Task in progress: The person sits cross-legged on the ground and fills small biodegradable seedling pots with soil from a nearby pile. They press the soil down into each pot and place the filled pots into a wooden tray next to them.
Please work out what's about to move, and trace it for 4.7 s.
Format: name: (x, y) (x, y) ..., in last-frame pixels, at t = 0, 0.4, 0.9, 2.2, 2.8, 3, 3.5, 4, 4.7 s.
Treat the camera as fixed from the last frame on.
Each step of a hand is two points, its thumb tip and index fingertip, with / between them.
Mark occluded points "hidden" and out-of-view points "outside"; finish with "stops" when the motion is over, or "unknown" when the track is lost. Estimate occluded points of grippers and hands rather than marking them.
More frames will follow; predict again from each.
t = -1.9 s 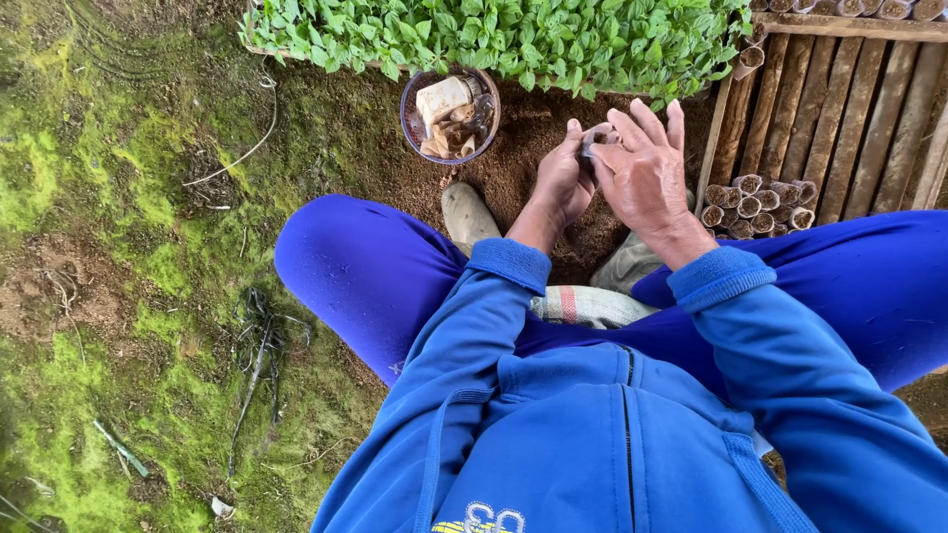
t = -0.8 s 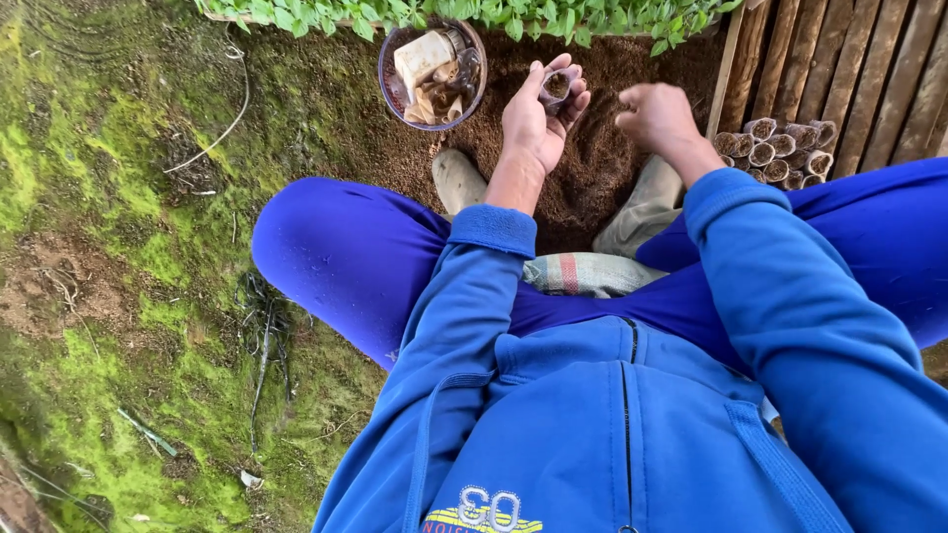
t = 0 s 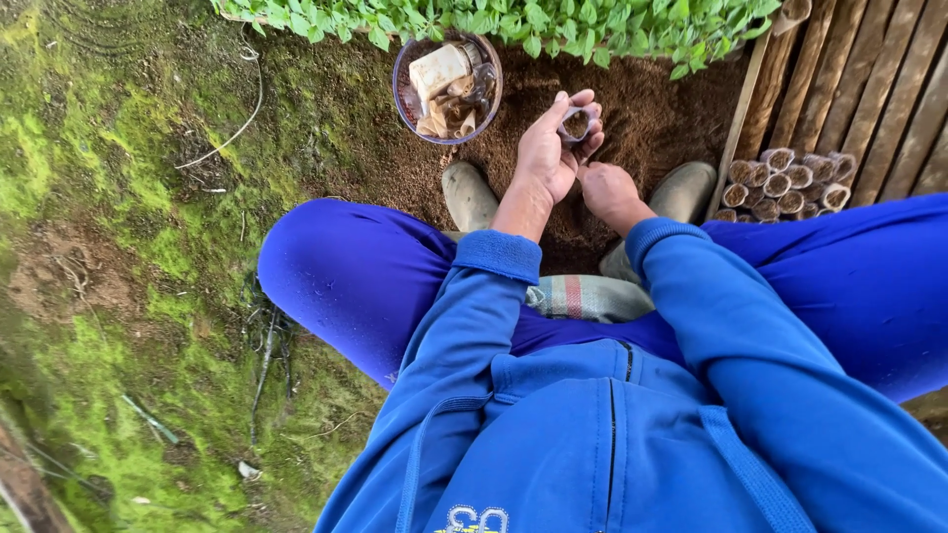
small soil-filled seedling pot: (575, 126) (579, 128) (588, 136) (590, 148) (593, 144) stops
left hand: (559, 94)/(586, 95) (562, 94)/(588, 98) (569, 105)/(595, 113) (581, 107)/(606, 113) (580, 105)/(608, 111) (580, 107)/(607, 111) (583, 110)/(613, 115) (577, 106)/(610, 114) (585, 108)/(612, 115)
right hand: (587, 182)/(588, 185) (615, 152)/(609, 142) (621, 153)/(607, 131) (603, 150)/(600, 132) (606, 142)/(607, 122) (593, 153)/(603, 124) (606, 148)/(611, 127) (610, 141)/(607, 122) (598, 150)/(599, 126)

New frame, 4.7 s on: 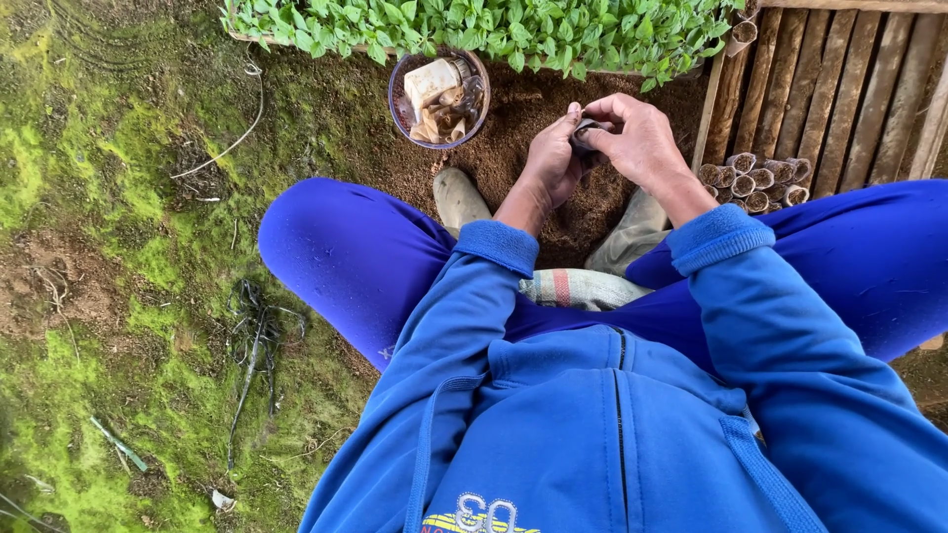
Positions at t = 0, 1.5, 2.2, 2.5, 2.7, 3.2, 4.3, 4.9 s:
small soil-filled seedling pot: (585, 136) (590, 139) (567, 129) (563, 132) (567, 134) (575, 142) stops
left hand: (572, 105)/(597, 112) (575, 108)/(602, 120) (545, 103)/(573, 98) (542, 105)/(569, 101) (547, 108)/(573, 104) (554, 115)/(582, 113) (556, 108)/(582, 111) (560, 109)/(587, 121)
right hand: (586, 137)/(586, 116) (591, 142)/(591, 121) (607, 150)/(604, 137) (612, 190)/(628, 167) (604, 182)/(624, 156) (578, 188)/(587, 182) (611, 142)/(598, 118) (595, 146)/(582, 129)

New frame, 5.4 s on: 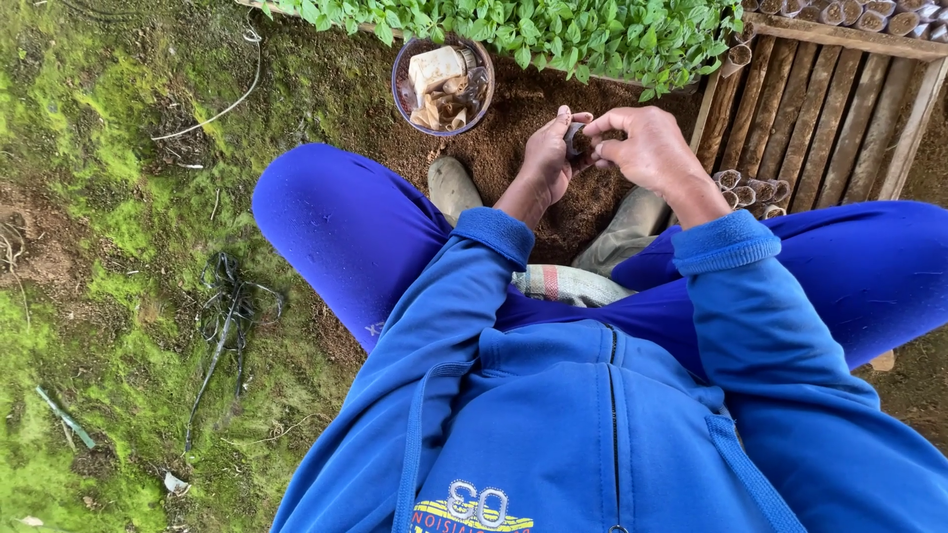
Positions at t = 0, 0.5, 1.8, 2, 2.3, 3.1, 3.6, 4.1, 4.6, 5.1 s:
small soil-filled seedling pot: (576, 139) (581, 141) (589, 136) (589, 137) (590, 137) (595, 143) (594, 146) (591, 148) (588, 148) (585, 140)
left hand: (560, 106)/(583, 117) (565, 111)/(588, 124) (572, 112)/(599, 115) (574, 112)/(600, 117) (575, 113)/(601, 119) (586, 107)/(609, 121) (586, 111)/(610, 123) (579, 112)/(603, 117) (579, 111)/(602, 119) (566, 102)/(589, 114)
right hand: (608, 151)/(590, 137) (608, 143)/(593, 124) (607, 146)/(605, 132) (590, 157)/(588, 141) (594, 153)/(605, 153) (601, 138)/(605, 110) (602, 136)/(596, 119) (589, 144)/(594, 114) (595, 136)/(597, 112) (589, 141)/(607, 109)

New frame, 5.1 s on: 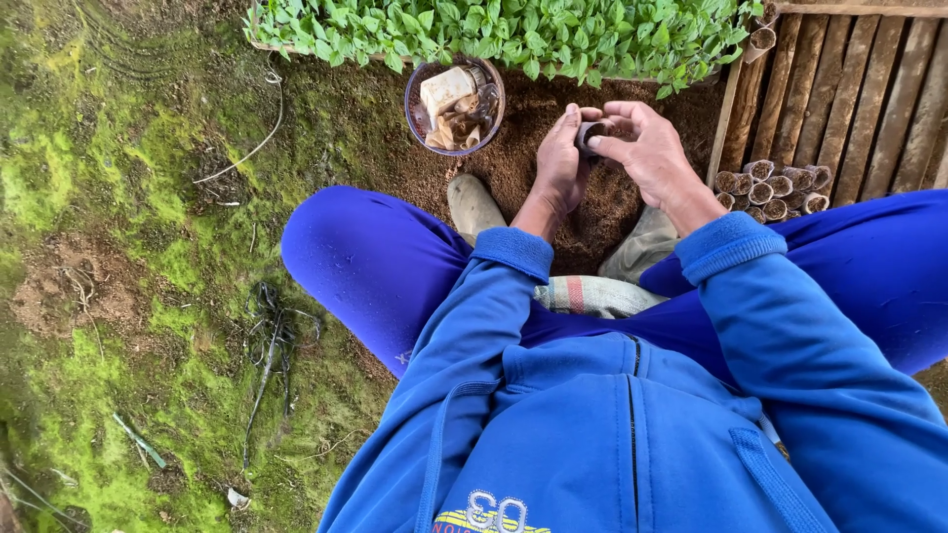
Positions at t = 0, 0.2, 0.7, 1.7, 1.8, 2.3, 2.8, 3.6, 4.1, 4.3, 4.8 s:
left hand: (567, 103)/(593, 111) (551, 107)/(575, 104) (557, 111)/(572, 95) (577, 113)/(604, 120) (578, 113)/(605, 122) (577, 114)/(605, 123) (570, 114)/(601, 122) (568, 120)/(593, 126) (551, 123)/(577, 121) (551, 121)/(577, 117) (559, 122)/(583, 120)
right hand: (592, 141)/(610, 105) (596, 144)/(613, 126) (601, 138)/(613, 119) (609, 134)/(608, 115) (606, 138)/(608, 120) (597, 140)/(608, 118) (595, 147)/(606, 109) (590, 143)/(598, 117) (604, 179)/(611, 166) (597, 194)/(612, 164) (583, 191)/(589, 190)

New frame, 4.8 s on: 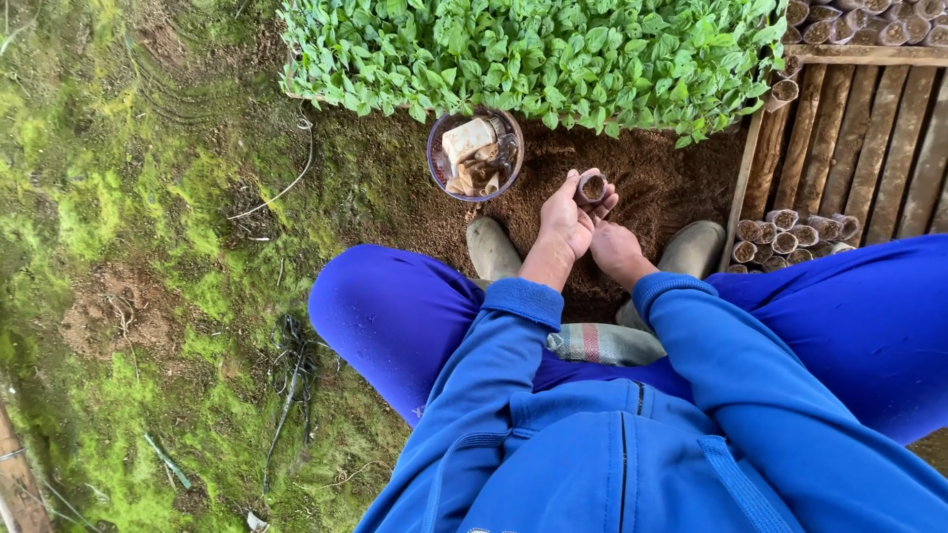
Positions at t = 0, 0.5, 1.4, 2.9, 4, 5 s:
left hand: (567, 171)/(591, 170) (562, 163)/(589, 164) (575, 169)/(592, 180) (582, 171)/(607, 177) (577, 170)/(603, 177) (584, 173)/(611, 180)
right hand: (591, 234)/(598, 233) (616, 219)/(614, 203) (613, 226)/(582, 203) (597, 210)/(602, 187) (606, 207)/(604, 178) (599, 201)/(600, 189)

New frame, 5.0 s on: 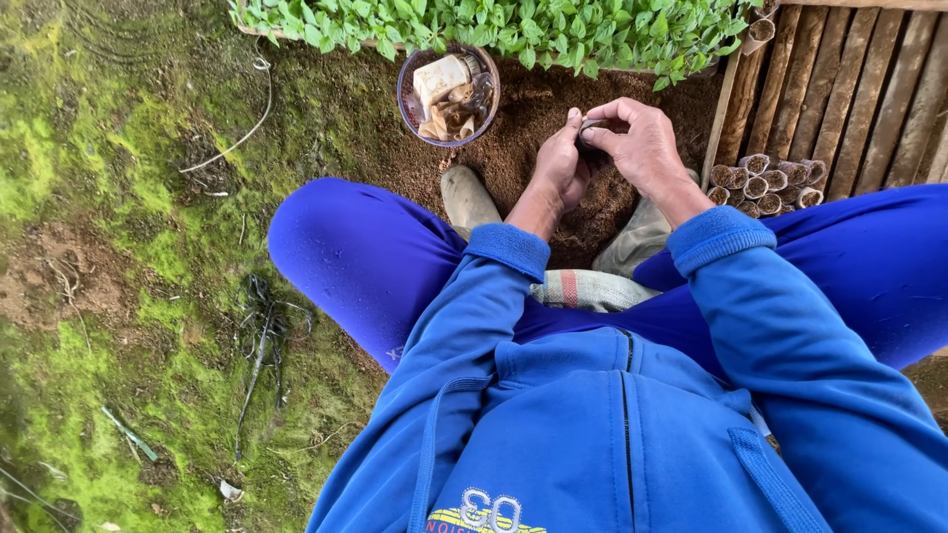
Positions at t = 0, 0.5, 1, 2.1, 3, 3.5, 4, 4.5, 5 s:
left hand: (571, 112)/(599, 119) (563, 107)/(591, 113) (562, 98)/(589, 110) (559, 99)/(592, 108) (566, 98)/(593, 119) (552, 89)/(587, 113) (566, 97)/(596, 122) (561, 104)/(588, 127) (559, 97)/(591, 132)
right hand: (589, 136)/(589, 123) (588, 153)/(586, 109) (588, 121)/(591, 98) (581, 134)/(597, 94) (590, 122)/(588, 104) (604, 115)/(598, 96) (593, 123)/(598, 102) (589, 130)/(596, 106) (595, 162)/(581, 122)

